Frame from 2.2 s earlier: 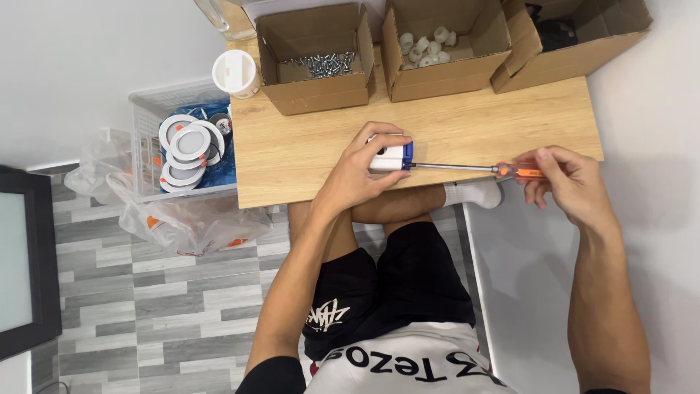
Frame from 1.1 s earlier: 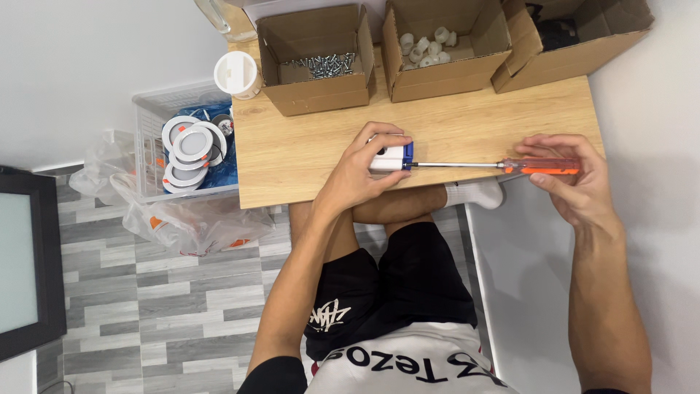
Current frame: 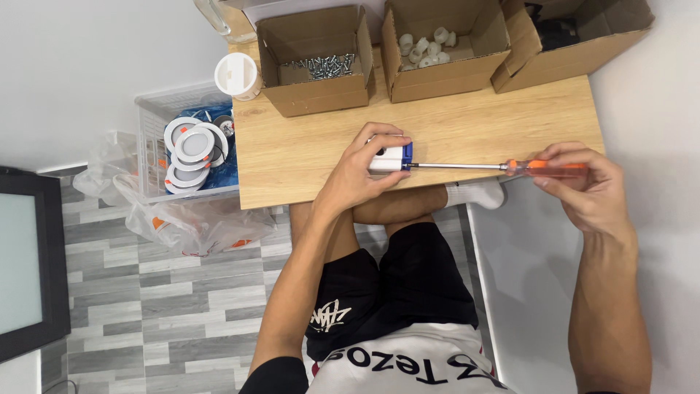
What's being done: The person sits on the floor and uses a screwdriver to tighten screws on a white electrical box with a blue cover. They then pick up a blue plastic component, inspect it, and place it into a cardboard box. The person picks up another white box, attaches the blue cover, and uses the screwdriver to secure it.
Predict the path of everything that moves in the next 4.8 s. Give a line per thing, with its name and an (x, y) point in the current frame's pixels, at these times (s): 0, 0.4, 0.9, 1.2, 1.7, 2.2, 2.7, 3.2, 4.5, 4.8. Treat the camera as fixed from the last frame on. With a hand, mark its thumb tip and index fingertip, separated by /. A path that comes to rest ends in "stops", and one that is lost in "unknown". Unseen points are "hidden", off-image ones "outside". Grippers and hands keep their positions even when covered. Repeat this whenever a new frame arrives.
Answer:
orange-handled screwdriver: (501, 166) (499, 172) (496, 179) (503, 179) (505, 182) (522, 175) (522, 170) (516, 178) (493, 174) (494, 171)
left hand: (409, 173)/(410, 141) (409, 172)/(410, 141) (409, 173)/(410, 143) (413, 176)/(409, 141) (412, 165)/(419, 161) (353, 71)/(364, 75) (413, 174)/(403, 126) (415, 178)/(404, 145) (412, 186)/(403, 159) (412, 185)/(403, 158)
right hand: (538, 186)/(553, 169) (547, 169)/(538, 168) (540, 180)/(528, 175) (539, 202)/(551, 193) (541, 207)/(557, 195) (557, 203)/(572, 192) (583, 176)/(575, 173) (581, 181)/(572, 180) (537, 180)/(538, 170) (530, 189)/(540, 180)

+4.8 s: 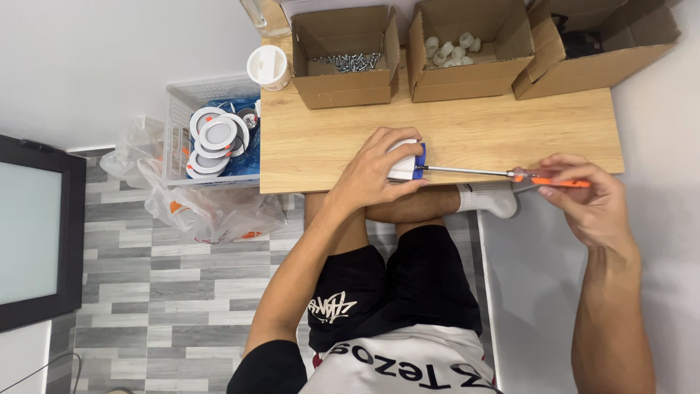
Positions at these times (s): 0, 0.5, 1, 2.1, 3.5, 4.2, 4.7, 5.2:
orange-handled screwdriver: (509, 174) (508, 172) (510, 175) (509, 176) (510, 180) (508, 192) (484, 178) (466, 170)
small metal screw: (421, 167) (422, 167) (423, 167) (423, 166) (423, 167) (420, 165) (419, 125) (404, 106)
left hand: (427, 180)/(421, 154) (427, 180)/(421, 154) (427, 179)/(422, 154) (427, 178)/(423, 151) (426, 178)/(422, 153) (427, 186)/(419, 147) (386, 132)/(420, 99) (398, 105)/(419, 93)
right hand: (544, 194)/(555, 185) (544, 190)/(555, 180) (552, 177)/(549, 172) (558, 165)/(537, 179) (556, 181)/(543, 178) (547, 214)/(555, 201) (514, 208)/(525, 193) (492, 207)/(504, 196)

